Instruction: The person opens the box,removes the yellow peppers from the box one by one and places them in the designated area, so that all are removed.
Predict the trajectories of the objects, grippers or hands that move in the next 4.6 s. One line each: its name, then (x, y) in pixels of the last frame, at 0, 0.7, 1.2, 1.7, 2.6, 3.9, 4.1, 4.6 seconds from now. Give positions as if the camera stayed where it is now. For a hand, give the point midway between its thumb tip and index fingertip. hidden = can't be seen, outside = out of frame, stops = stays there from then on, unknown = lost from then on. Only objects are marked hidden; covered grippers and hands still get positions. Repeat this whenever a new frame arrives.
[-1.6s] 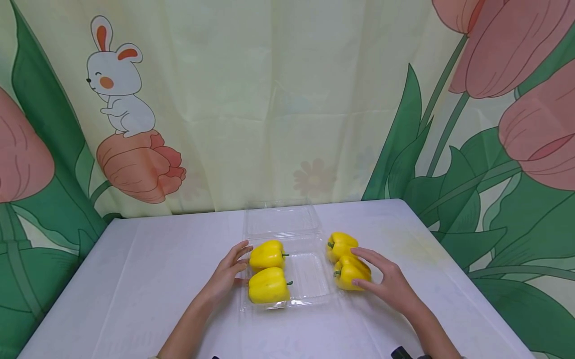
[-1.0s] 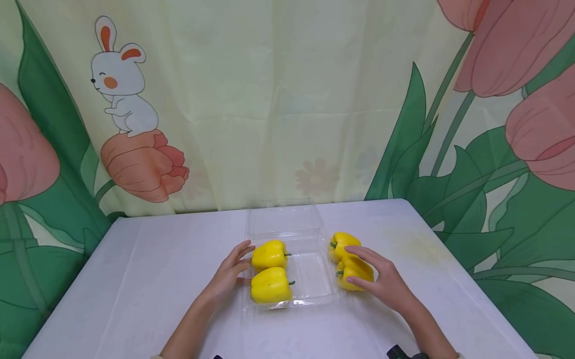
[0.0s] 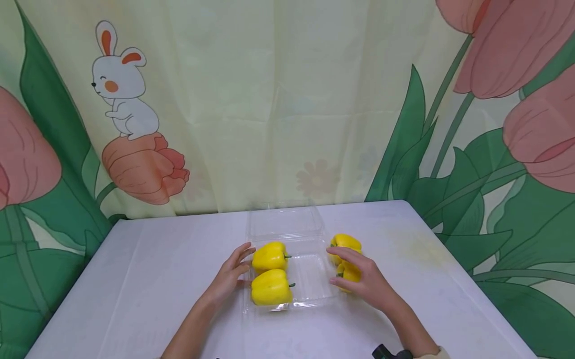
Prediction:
right hand: (332, 267) (321, 269) (311, 272) (301, 273) (294, 280) (284, 284) stops

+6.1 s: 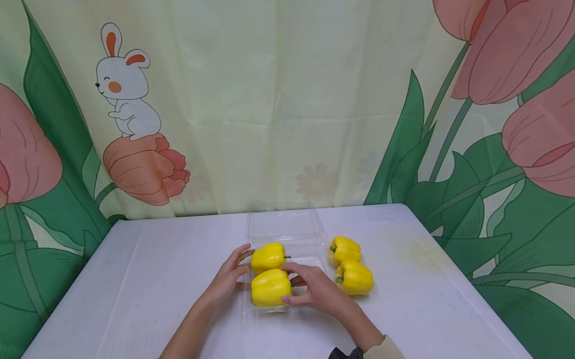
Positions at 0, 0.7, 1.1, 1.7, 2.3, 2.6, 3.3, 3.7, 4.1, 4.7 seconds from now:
yellow bell pepper: (271, 288) (275, 284) (277, 282) (283, 278) (292, 271) (297, 268) (304, 260) (307, 259) (312, 254) (317, 251)
right hand: (281, 285) (287, 277) (290, 276) (297, 271) (306, 266) (310, 264) (319, 258) (320, 258) (324, 253) (326, 251)

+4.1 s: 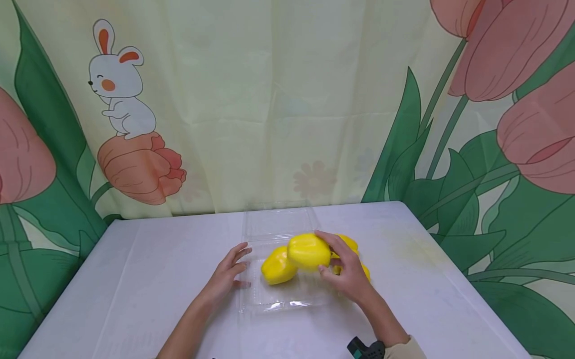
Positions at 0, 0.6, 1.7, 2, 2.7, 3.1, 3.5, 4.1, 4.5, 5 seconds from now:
yellow bell pepper: (309, 252) (314, 249) (347, 243) (353, 241) (356, 237) (359, 237) (361, 236) (364, 236) (368, 235) (371, 236)
right hand: (321, 252) (323, 249) (357, 240) (363, 238) (367, 236) (369, 236) (372, 235) (375, 235) (379, 234) (382, 234)

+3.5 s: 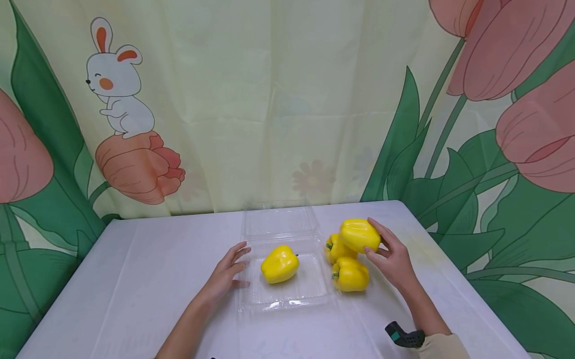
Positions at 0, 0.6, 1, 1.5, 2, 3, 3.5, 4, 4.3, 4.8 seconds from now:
yellow bell pepper: (360, 235) (363, 235) (367, 235) (370, 235) (372, 235) (370, 238) stops
right hand: (371, 234) (374, 234) (378, 233) (381, 233) (383, 233) (382, 236) stops

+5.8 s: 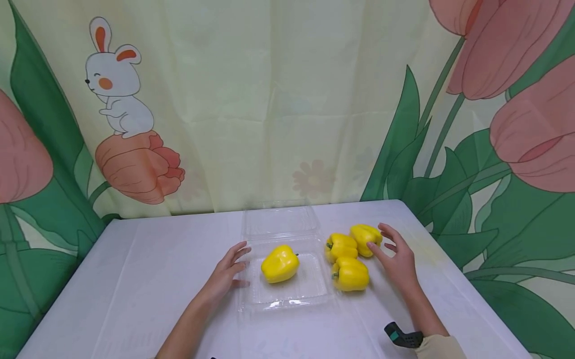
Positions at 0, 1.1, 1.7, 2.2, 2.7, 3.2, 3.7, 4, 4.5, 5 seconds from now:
right hand: (378, 234) (366, 235) (359, 235) (353, 237) (343, 238) (336, 240) (330, 242) (326, 243) (321, 245) (315, 246)

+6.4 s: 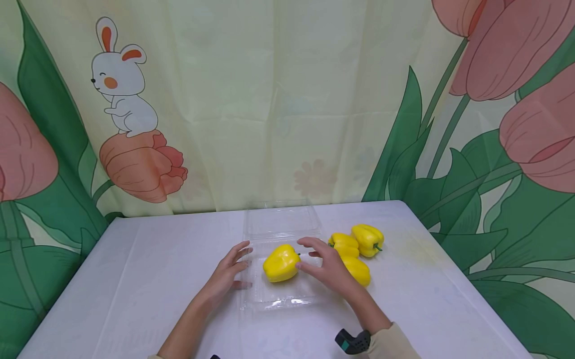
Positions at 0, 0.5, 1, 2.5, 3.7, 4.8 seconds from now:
right hand: (299, 254) (296, 256) (294, 258) (288, 261) stops

